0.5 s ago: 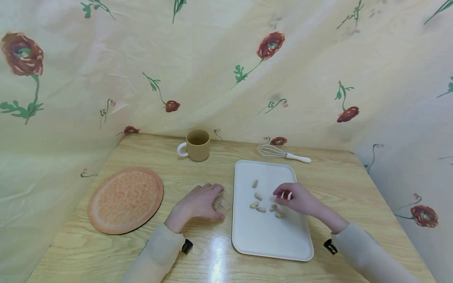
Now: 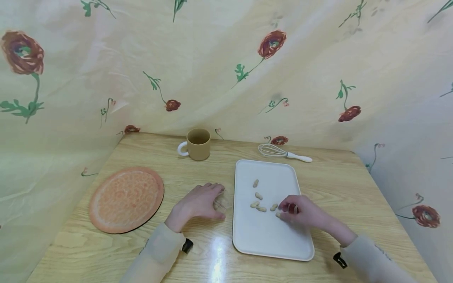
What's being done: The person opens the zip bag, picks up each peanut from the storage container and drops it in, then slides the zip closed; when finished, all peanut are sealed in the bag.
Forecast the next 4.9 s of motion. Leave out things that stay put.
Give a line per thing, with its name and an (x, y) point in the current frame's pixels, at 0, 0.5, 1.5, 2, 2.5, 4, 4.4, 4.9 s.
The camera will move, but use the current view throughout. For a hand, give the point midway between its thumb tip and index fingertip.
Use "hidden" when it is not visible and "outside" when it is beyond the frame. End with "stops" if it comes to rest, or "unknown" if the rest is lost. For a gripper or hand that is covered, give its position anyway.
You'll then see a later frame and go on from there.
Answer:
peanut in shell: (279, 215) (279, 214) (266, 205) (245, 198) (230, 200) hidden hidden hidden
right hand: (288, 213) (287, 215) (274, 207) (254, 201) (239, 202) (239, 199) (251, 189) (266, 186)

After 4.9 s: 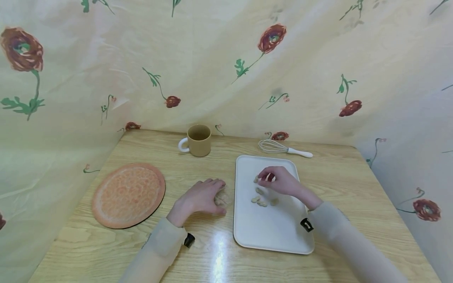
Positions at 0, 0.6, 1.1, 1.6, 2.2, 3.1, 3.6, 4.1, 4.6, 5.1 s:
peanut in shell: (274, 202) (274, 202) (273, 202) (272, 201) (266, 195) (232, 195) hidden hidden hidden hidden
right hand: (266, 182) (279, 199) (281, 203) (280, 203) (273, 196) (240, 196) (231, 199) (233, 199) (239, 196) (259, 191)

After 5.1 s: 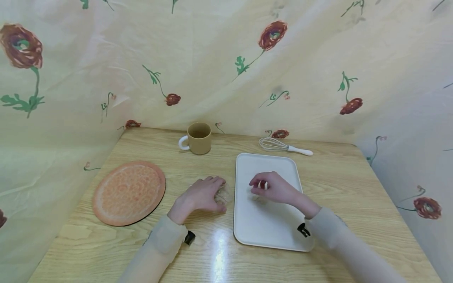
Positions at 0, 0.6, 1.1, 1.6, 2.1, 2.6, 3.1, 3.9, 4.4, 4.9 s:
peanut in shell: (263, 201) (263, 201) (262, 202) (262, 202) (257, 198) (241, 193) (225, 195) hidden hidden hidden
right hand: (259, 189) (270, 200) (271, 204) (271, 204) (267, 200) (251, 195) (234, 196) (232, 198) (236, 197) (253, 187)

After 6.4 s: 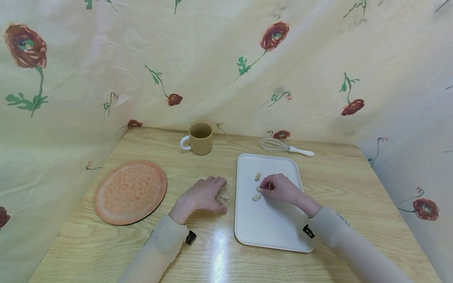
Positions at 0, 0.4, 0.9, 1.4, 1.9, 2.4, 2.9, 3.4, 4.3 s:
peanut in shell: (259, 189) (257, 188) (240, 186) (223, 195) hidden hidden hidden hidden hidden
right hand: (268, 190) (267, 189) (249, 187) (232, 196) (232, 198) (241, 191) (260, 176) (266, 176) (266, 179)

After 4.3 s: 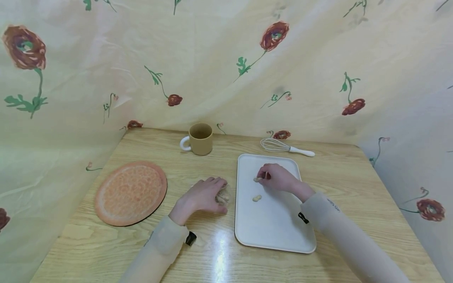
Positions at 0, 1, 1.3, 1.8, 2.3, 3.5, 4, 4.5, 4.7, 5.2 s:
peanut in shell: (257, 179) (236, 192) (226, 197) hidden hidden hidden hidden hidden hidden hidden
peanut in shell: (257, 198) (257, 198) (257, 198) (257, 198) (257, 198) (257, 198) (256, 198) (255, 197) (253, 196) (238, 192)
right hand: (267, 180) (244, 192) (236, 198) (232, 199) (234, 199) (267, 194) (265, 199) (264, 199) (263, 197) (247, 194)

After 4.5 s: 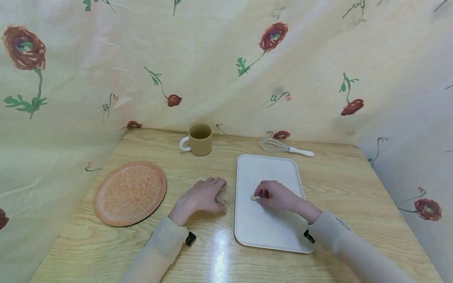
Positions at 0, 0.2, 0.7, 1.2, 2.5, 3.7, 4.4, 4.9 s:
clear plastic zip bag: (222, 197) (222, 197) (222, 197) (220, 197) (222, 195) (210, 209) (213, 207) (219, 203)
peanut in shell: (255, 197) (253, 196) (237, 192) (223, 195) hidden hidden hidden hidden
left hand: (234, 197) (234, 197) (234, 197) (234, 198) (234, 193) (223, 189) (222, 186) (226, 183)
right hand: (263, 199) (262, 197) (247, 194) (233, 197) (235, 198) (235, 195) (239, 188) (241, 179)

